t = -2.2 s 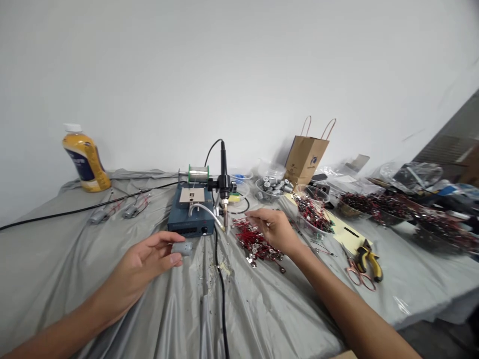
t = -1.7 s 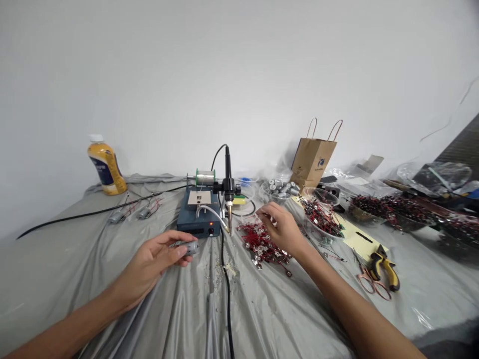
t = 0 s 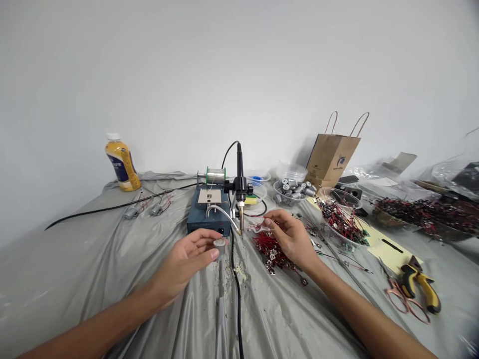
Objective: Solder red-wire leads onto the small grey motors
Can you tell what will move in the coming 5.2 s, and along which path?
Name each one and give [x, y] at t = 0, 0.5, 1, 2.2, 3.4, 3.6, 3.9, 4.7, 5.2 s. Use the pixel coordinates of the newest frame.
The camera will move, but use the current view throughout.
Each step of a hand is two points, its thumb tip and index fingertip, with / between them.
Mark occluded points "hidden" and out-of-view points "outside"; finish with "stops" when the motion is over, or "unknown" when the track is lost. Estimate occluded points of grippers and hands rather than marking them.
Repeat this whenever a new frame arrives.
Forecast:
small grey motor: [220, 244] [223, 248] [224, 252] [232, 241] stops
red wire lead with metal terminal: [260, 222] [258, 224] [257, 230] [254, 239] stops
left hand: [219, 248]/[220, 237] [221, 252]/[222, 237] [231, 254]/[227, 243] [236, 248]/[230, 234] stops
right hand: [266, 219]/[264, 220] [264, 224]/[261, 225] [265, 231]/[263, 237] [266, 240]/[264, 244] stops

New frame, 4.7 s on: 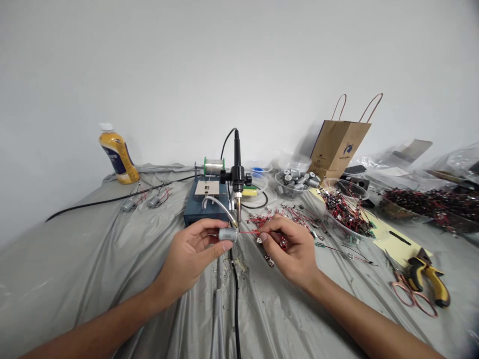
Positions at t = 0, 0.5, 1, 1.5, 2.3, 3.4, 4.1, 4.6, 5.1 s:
small grey motor: [228, 234] [228, 234] [227, 235] [227, 236] [227, 285] [224, 287] [207, 255] [225, 244] [227, 236]
red wire lead with metal terminal: [251, 233] [251, 233] [251, 234] [251, 234] [262, 294] [263, 308] [244, 272] [246, 249] [249, 242]
black wire lead with small green board: [344, 251] [344, 251] [344, 251] [344, 251] hidden [336, 284] [277, 182] [261, 206] [257, 218]
left hand: [231, 241]/[226, 226] [232, 241]/[225, 226] [232, 241]/[225, 226] [231, 241]/[225, 228] [227, 271]/[229, 271] [218, 280]/[226, 266] [216, 255]/[220, 245] [229, 248]/[226, 235] [227, 240]/[225, 227]
right hand: [263, 234]/[261, 238] [262, 234]/[261, 239] [263, 235]/[261, 238] [263, 234]/[261, 238] [324, 225]/[315, 225] [357, 279]/[344, 273] [284, 181]/[280, 180] [272, 210]/[265, 208] [269, 220]/[264, 221]

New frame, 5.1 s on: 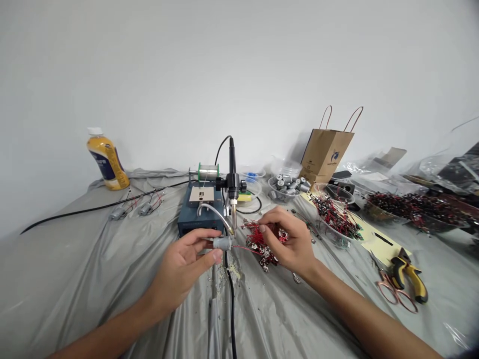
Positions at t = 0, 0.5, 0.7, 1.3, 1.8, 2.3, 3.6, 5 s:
black wire lead with small green board: [253, 224] [251, 232] [250, 234] [247, 236] [247, 237] [246, 237] [245, 240] [245, 240]
right hand: [263, 226]/[259, 227] [262, 234]/[258, 235] [261, 236]/[256, 237] [258, 239]/[252, 237] [257, 241]/[251, 237] [255, 241]/[251, 238] [255, 243]/[250, 240] [255, 244]/[252, 244]

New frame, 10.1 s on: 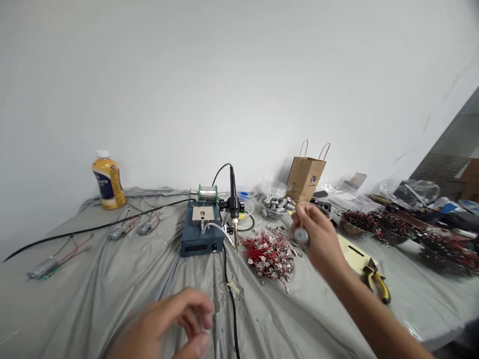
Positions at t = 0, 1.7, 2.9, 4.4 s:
small grey motor: [301, 235] [212, 337] [212, 251] [213, 255]
red wire lead with metal terminal: hidden [249, 310] [251, 234] [249, 242]
left hand: [218, 328]/[224, 303] [242, 335]/[232, 346] [217, 251]/[216, 244] [220, 248]/[220, 245]
right hand: [298, 205]/[293, 213] [243, 328]/[241, 331] [253, 231]/[252, 234] [257, 241]/[253, 246]

